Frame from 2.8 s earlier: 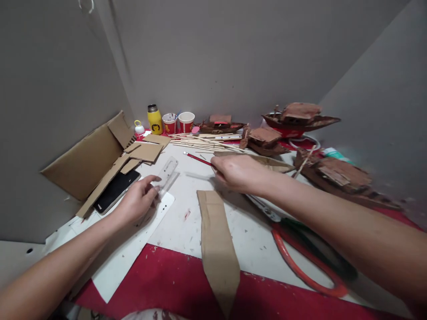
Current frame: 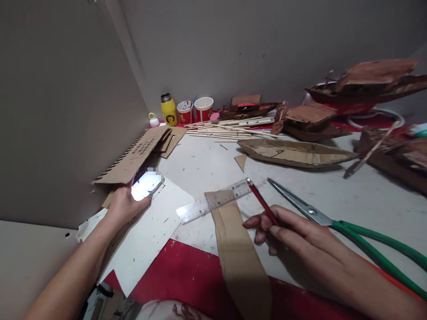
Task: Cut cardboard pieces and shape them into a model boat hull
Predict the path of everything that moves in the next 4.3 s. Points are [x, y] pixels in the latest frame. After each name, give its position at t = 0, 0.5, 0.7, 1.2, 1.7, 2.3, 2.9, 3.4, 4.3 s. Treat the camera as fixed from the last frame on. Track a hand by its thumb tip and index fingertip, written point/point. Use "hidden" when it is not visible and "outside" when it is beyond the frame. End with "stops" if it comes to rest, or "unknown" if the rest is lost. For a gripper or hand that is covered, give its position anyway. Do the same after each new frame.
red pencil: [264, 205] [264, 207] [264, 207] [287, 190] [305, 206] [358, 240] [283, 190] [292, 209] [317, 202]
clear plastic ruler: [215, 200] [215, 200] [215, 200] [220, 197] [222, 187] [227, 174] [251, 175] [275, 226] [296, 221]
black smartphone: [143, 188] [141, 185] [140, 184] [125, 201] stops
large printed cardboard sheet: [133, 156] [134, 156] [134, 156] [147, 157] stops
right hand: [263, 223]/[250, 227] [263, 224]/[253, 232] [262, 224]/[256, 236] [278, 213]/[273, 219] [304, 221]/[300, 216] [361, 246]/[362, 225] [256, 194]/[248, 208] [275, 224]/[295, 252] [302, 221]/[288, 236]

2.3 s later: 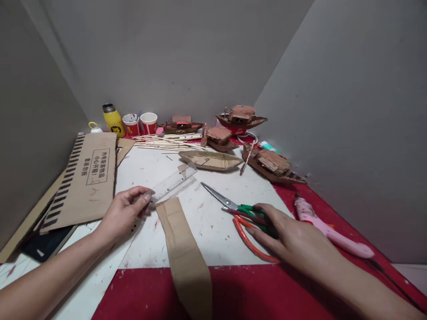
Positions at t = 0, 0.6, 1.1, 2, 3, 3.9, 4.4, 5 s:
red pencil: [250, 219] [206, 195] [215, 207] [225, 200] [214, 200] [219, 226] [219, 230] [216, 235]
clear plastic ruler: [170, 187] [188, 185] [209, 224] [219, 216] [204, 213] [209, 214] [210, 211] [207, 214]
left hand: [155, 195]/[154, 196] [171, 209]/[171, 205] [166, 213]/[171, 203] [155, 251]/[139, 259] [179, 249]/[191, 225] [176, 250]/[190, 228] [173, 251]/[191, 228] [175, 251]/[188, 233]
right hand: [252, 222]/[251, 208] [189, 202]/[188, 215] [206, 223]/[221, 241] [220, 216]/[216, 230] [220, 203]/[218, 207] [230, 216]/[211, 210] [231, 218]/[211, 212] [230, 223]/[209, 215]

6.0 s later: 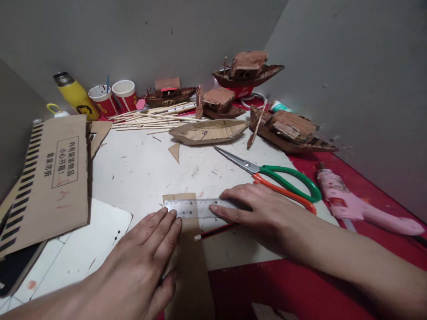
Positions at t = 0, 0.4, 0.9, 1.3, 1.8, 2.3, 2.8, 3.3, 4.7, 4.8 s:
red pencil: [221, 230] [221, 228] [322, 159] [212, 173] [211, 174] [215, 178] [239, 190] [239, 228] [224, 223] [224, 222]
clear plastic ruler: [207, 209] [206, 207] [207, 208] [197, 211] [195, 213] [196, 213] [192, 211] [207, 209] [197, 213] [200, 212]
left hand: [165, 269]/[183, 225] [164, 267]/[183, 223] [166, 267]/[183, 223] [165, 268]/[186, 221] [166, 268]/[185, 221] [166, 267]/[186, 221] [167, 268]/[186, 224] [167, 268]/[184, 224] [152, 222]/[159, 199] [148, 214]/[154, 194]
right hand: [237, 214]/[210, 212] [238, 211]/[211, 210] [265, 186]/[238, 202] [177, 188]/[184, 196] [178, 191]/[183, 201] [181, 191]/[185, 202] [191, 197]/[192, 203] [192, 224]/[190, 229] [210, 217]/[197, 198] [214, 224]/[201, 201]

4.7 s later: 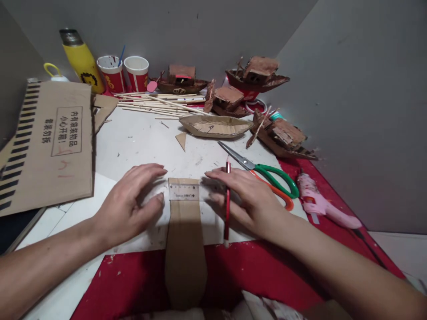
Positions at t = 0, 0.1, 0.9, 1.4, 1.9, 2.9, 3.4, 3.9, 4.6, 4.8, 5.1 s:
red pencil: [228, 204] [225, 204] [221, 216] [228, 187] [236, 184] [222, 217] [229, 211] [228, 215] [219, 155] [209, 161] [207, 167]
clear plastic ruler: [206, 192] [206, 193] [214, 172] [213, 168] [210, 161] [194, 194] [197, 190] [196, 190] [193, 194] stops
pointed cardboard strip: [185, 242] [185, 242] [188, 258] [181, 250] [179, 249] [211, 219] stops
left hand: [160, 198]/[168, 178] [157, 190]/[163, 173] [172, 196]/[165, 197] [178, 206]/[172, 196] [152, 209]/[157, 188] [171, 224]/[175, 200] [171, 225]/[178, 196] [166, 224]/[179, 194] stops
right hand: [214, 198]/[204, 180] [215, 205]/[205, 185] [204, 209]/[197, 192] [216, 188]/[214, 163] [224, 183]/[220, 159] [215, 208]/[200, 192] [218, 204]/[206, 191] [217, 204]/[203, 193] [197, 146]/[184, 169] [184, 160]/[183, 175] [180, 169]/[179, 176]

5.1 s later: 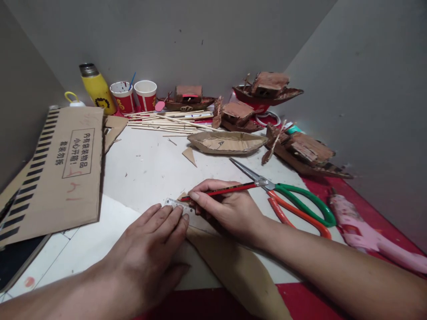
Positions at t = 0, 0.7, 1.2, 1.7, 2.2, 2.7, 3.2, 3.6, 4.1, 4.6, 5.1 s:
red pencil: [222, 192] [227, 195] [238, 201] [255, 246] [289, 260] [258, 261] [253, 289] [304, 212] [276, 214] [277, 216] [276, 219]
clear plastic ruler: [204, 223] [200, 221] [201, 220] [206, 226] [212, 240] [138, 177] [163, 225] [175, 195] [182, 185] stops
pointed cardboard strip: [230, 260] [230, 260] [230, 260] [230, 260] [233, 255] [214, 243] [213, 265] [207, 261] stops
left hand: [176, 259]/[191, 220] [179, 259]/[192, 221] [180, 261]/[193, 221] [182, 257]/[190, 228] [174, 248]/[188, 219] [136, 192]/[137, 198] [168, 243]/[154, 236] [182, 229]/[185, 206] [212, 241]/[219, 205] stops
right hand: [191, 193]/[189, 201] [196, 197]/[195, 209] [205, 201]/[212, 220] [231, 243]/[218, 222] [266, 243]/[235, 231] [231, 264]/[230, 237] [232, 273]/[229, 260] [269, 198]/[245, 195] [234, 197]/[230, 201] [236, 199]/[232, 206] [236, 202]/[230, 207]

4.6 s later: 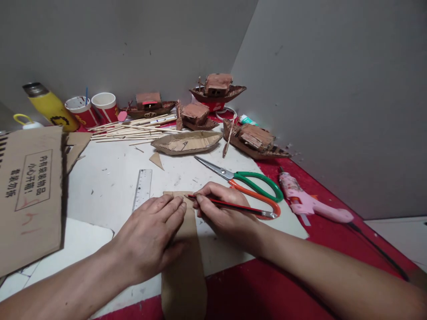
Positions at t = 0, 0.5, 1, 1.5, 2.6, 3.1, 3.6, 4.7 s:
red pencil: [230, 205] [228, 209] [231, 208] [233, 218] [217, 225] [226, 202] [213, 202] [207, 216]
clear plastic ruler: [142, 196] [142, 196] [142, 196] [133, 231] [154, 245] [150, 243] [148, 244] [143, 245]
left hand: [183, 242]/[188, 207] [184, 241]/[188, 206] [182, 234]/[182, 201] [147, 200]/[134, 177] [167, 204]/[162, 185] [165, 205]/[163, 185] [164, 205]/[163, 186] [162, 207]/[164, 189]
right hand: [197, 197]/[195, 204] [196, 200]/[193, 206] [198, 197]/[191, 195] [206, 201]/[192, 190] [196, 215]/[181, 198] [193, 194]/[183, 200] [184, 196]/[183, 202] [176, 217]/[176, 221]

